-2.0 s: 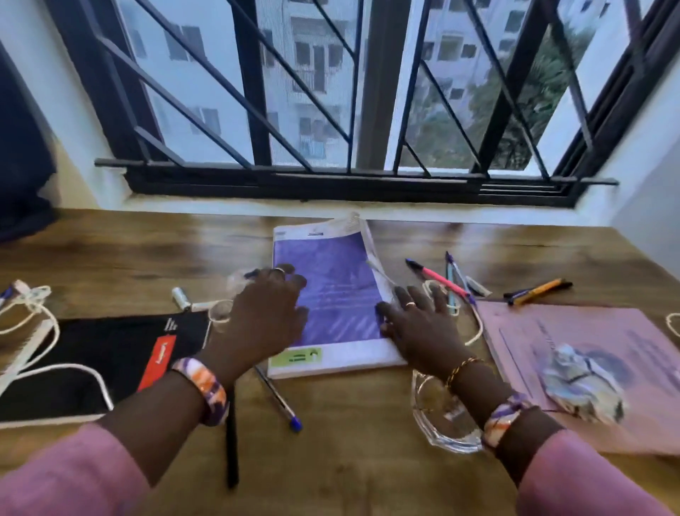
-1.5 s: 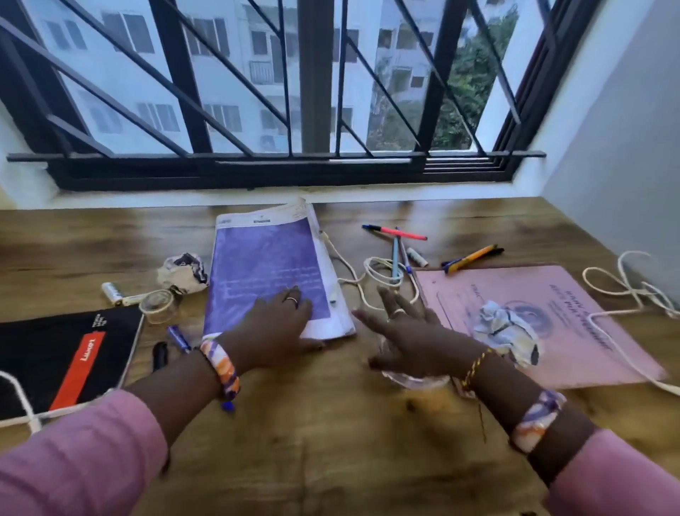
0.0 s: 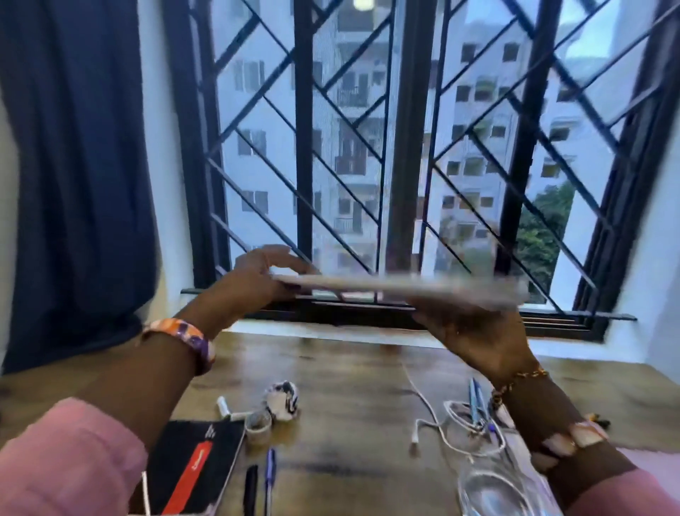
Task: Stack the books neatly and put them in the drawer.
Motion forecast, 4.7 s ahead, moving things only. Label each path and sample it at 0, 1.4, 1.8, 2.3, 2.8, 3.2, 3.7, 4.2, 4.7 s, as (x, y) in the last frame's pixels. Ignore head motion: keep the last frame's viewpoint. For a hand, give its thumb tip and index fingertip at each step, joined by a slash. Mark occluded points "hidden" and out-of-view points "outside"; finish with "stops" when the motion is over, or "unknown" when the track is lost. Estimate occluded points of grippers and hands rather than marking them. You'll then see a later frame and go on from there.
purple and white notebook: (398, 285) outside outside outside stops
pink practical record book: (650, 468) (650, 468) (650, 468) (650, 468) outside outside (625, 339) (374, 486) outside
left hand: (305, 295)/(310, 277) outside outside outside/(640, 486) (679, 494)/(620, 440) outside (667, 262)/(597, 261) (313, 428)/(305, 443) (297, 486)/(279, 474)
right hand: (473, 274)/(420, 283) outside outside outside outside outside outside/(645, 336) (431, 423)/(417, 414) (407, 476)/(409, 490)

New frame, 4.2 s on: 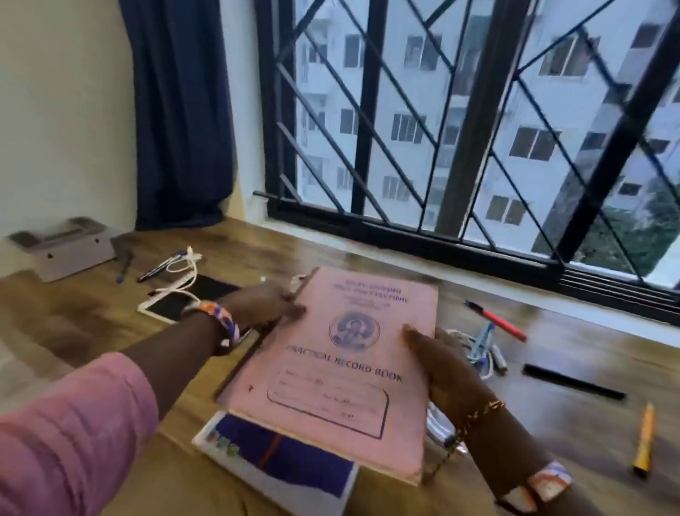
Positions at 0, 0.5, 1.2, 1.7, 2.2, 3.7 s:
pink practical record book: (345, 362) (326, 391) (331, 386) (330, 421) stops
black spiral notepad with red stripe: (191, 298) (191, 298) (191, 298) (191, 298) (208, 315) (327, 344)
white charging cable: (183, 275) (183, 275) (183, 275) (183, 275) (163, 278) (146, 273)
left hand: (305, 306)/(297, 315) (293, 345)/(285, 336) (297, 341)/(292, 329) (171, 321)/(171, 299) (145, 284)/(157, 281) (316, 327)/(313, 329)
right hand: (402, 329)/(395, 321) (379, 367)/(379, 378) (371, 399)/(400, 375) (245, 367)/(237, 346) (207, 303)/(230, 282) (362, 349)/(354, 338)

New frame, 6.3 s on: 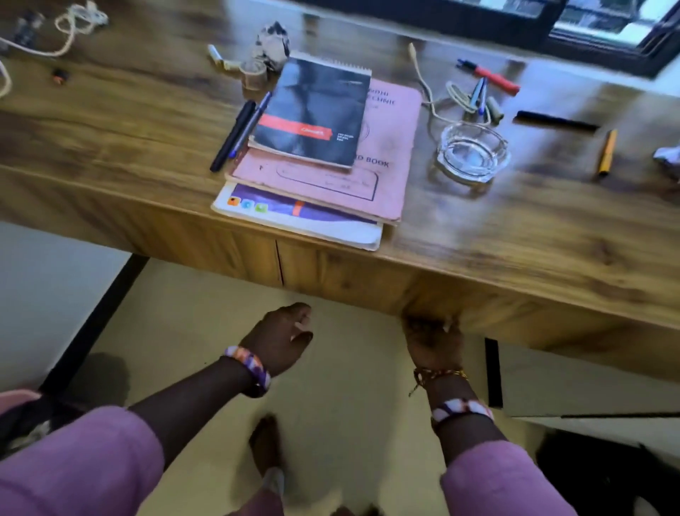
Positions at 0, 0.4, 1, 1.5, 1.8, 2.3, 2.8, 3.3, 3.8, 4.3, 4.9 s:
purple and white notebook: (297, 214) (297, 214) (297, 214) (297, 214) (297, 214) (297, 214) (308, 217) (312, 217) (320, 270) (347, 429) outside
pink practical record book: (351, 170) (351, 170) (351, 170) (351, 170) (351, 170) (351, 170) (351, 170) (348, 168) (383, 193) (390, 327) outside
black spiral notepad with red stripe: (313, 112) (313, 112) (313, 112) (313, 112) (313, 112) (313, 112) (313, 112) (313, 112) (326, 147) (318, 260) (380, 489)
wooden desk drawer: hidden (472, 337) (472, 366) (469, 393) (466, 415) (477, 415) stops
left hand: (308, 331)/(310, 309) (430, 398)/(413, 342) outside outside outside outside (242, 211)/(235, 214) (254, 135)/(234, 167) (283, 184)/(251, 202) (298, 422)/(306, 383) outside

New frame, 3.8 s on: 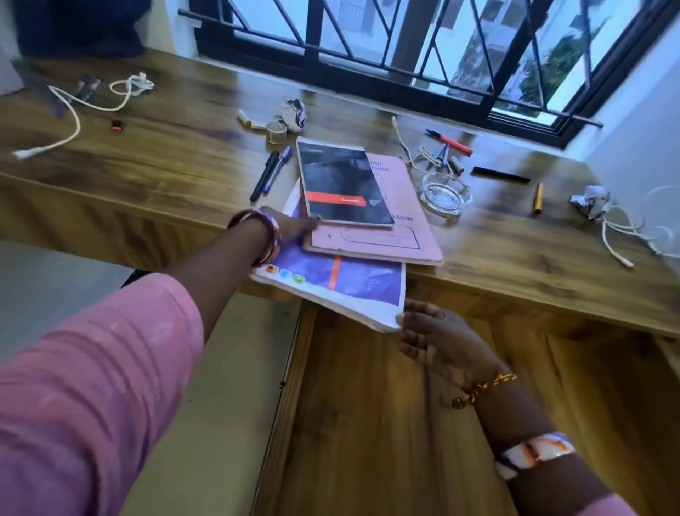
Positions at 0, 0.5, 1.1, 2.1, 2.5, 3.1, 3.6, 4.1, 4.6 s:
purple and white notebook: (338, 279) (369, 407) outside (415, 396) (389, 381) (398, 375) stops
pink practical record book: (388, 218) (399, 313) (455, 491) (442, 506) (428, 488) (425, 496) (418, 492) stops
black spiral notepad with red stripe: (342, 185) (341, 263) (393, 430) (363, 503) (356, 501) (346, 511) outside (259, 305) (259, 305)
wooden desk drawer: (467, 415) (467, 415) (467, 415) (467, 415) (467, 415) (467, 415) (467, 415) (459, 434) (467, 410)
left hand: (318, 208)/(285, 224) (364, 349)/(343, 355) outside outside outside outside/(347, 467) outside outside outside
right hand: (395, 319)/(395, 306) (425, 331)/(425, 327) outside/(470, 511) outside outside/(442, 510) outside/(448, 496) outside outside outside

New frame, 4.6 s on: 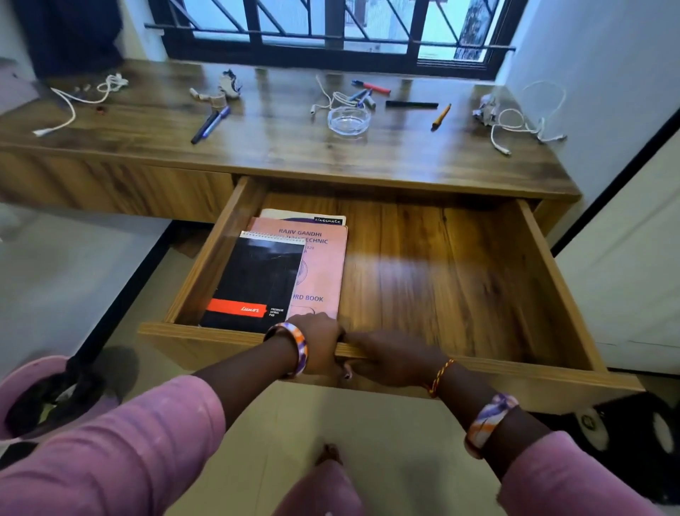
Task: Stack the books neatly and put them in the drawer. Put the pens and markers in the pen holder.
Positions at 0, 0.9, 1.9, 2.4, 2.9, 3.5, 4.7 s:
wooden desk drawer: (385, 287) (378, 220) (377, 187) hidden hidden hidden hidden
light teal pen: hidden (356, 94) (356, 94) (356, 94) (356, 94) (356, 94) (298, 63)
clear ballpoint pen with blue cap: hidden (362, 97) (362, 97) (362, 97) (362, 97) (362, 97) (298, 48)
left hand: (352, 371)/(339, 350) (365, 228)/(348, 180) (365, 176)/(360, 167) (361, 98)/(353, 96) (338, 100)/(330, 99) (342, 87)/(336, 89) (298, 54)/(301, 44)
right hand: (348, 363)/(335, 342) (362, 230)/(373, 180) (361, 167)/(366, 166) (367, 85)/(371, 88) (365, 98)/(361, 101) (375, 92)/(369, 87) (300, 44)/(298, 49)

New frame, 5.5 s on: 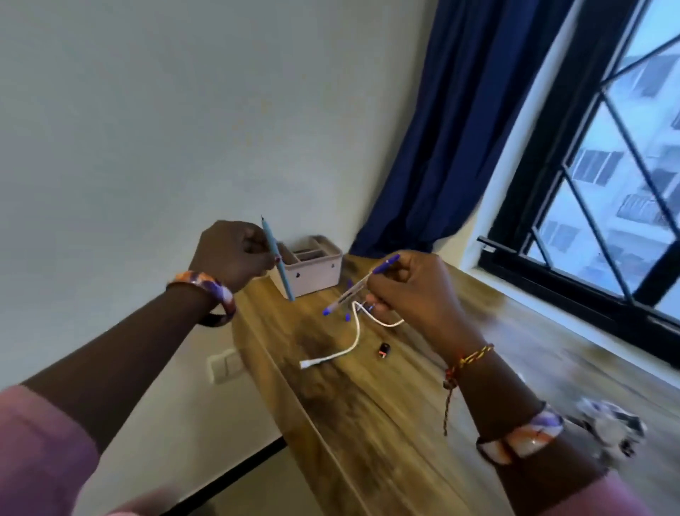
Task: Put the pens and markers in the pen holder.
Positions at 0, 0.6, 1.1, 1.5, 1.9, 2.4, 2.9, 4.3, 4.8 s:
clear ballpoint pen with blue cap: (361, 284) (300, 242) (301, 251) (301, 251) (301, 251) (301, 251) (301, 251) (301, 251) hidden
blue and silver pen: (368, 302) (368, 302) (368, 302) (363, 307) (363, 290) (287, 212) (275, 217) (268, 245) hidden
blue and silver pen: (380, 299) (380, 299) (380, 299) (381, 292) (389, 253) (318, 213) (292, 243) (292, 243) hidden
left hand: (275, 259)/(276, 249) (279, 242)/(279, 235) (378, 276)/(372, 279) (365, 294)/(365, 294) (379, 266)/(375, 267) (288, 214)/(285, 213) (277, 214)/(277, 216) (258, 219)/(264, 224) (397, 471)/(425, 455)
right hand: (368, 283)/(370, 283) (295, 244)/(298, 244) (397, 277)/(396, 280) (378, 288)/(379, 293) (381, 256)/(383, 257) (313, 220)/(313, 212) (289, 226)/(293, 220) (299, 227)/(302, 220) (442, 480)/(453, 460)

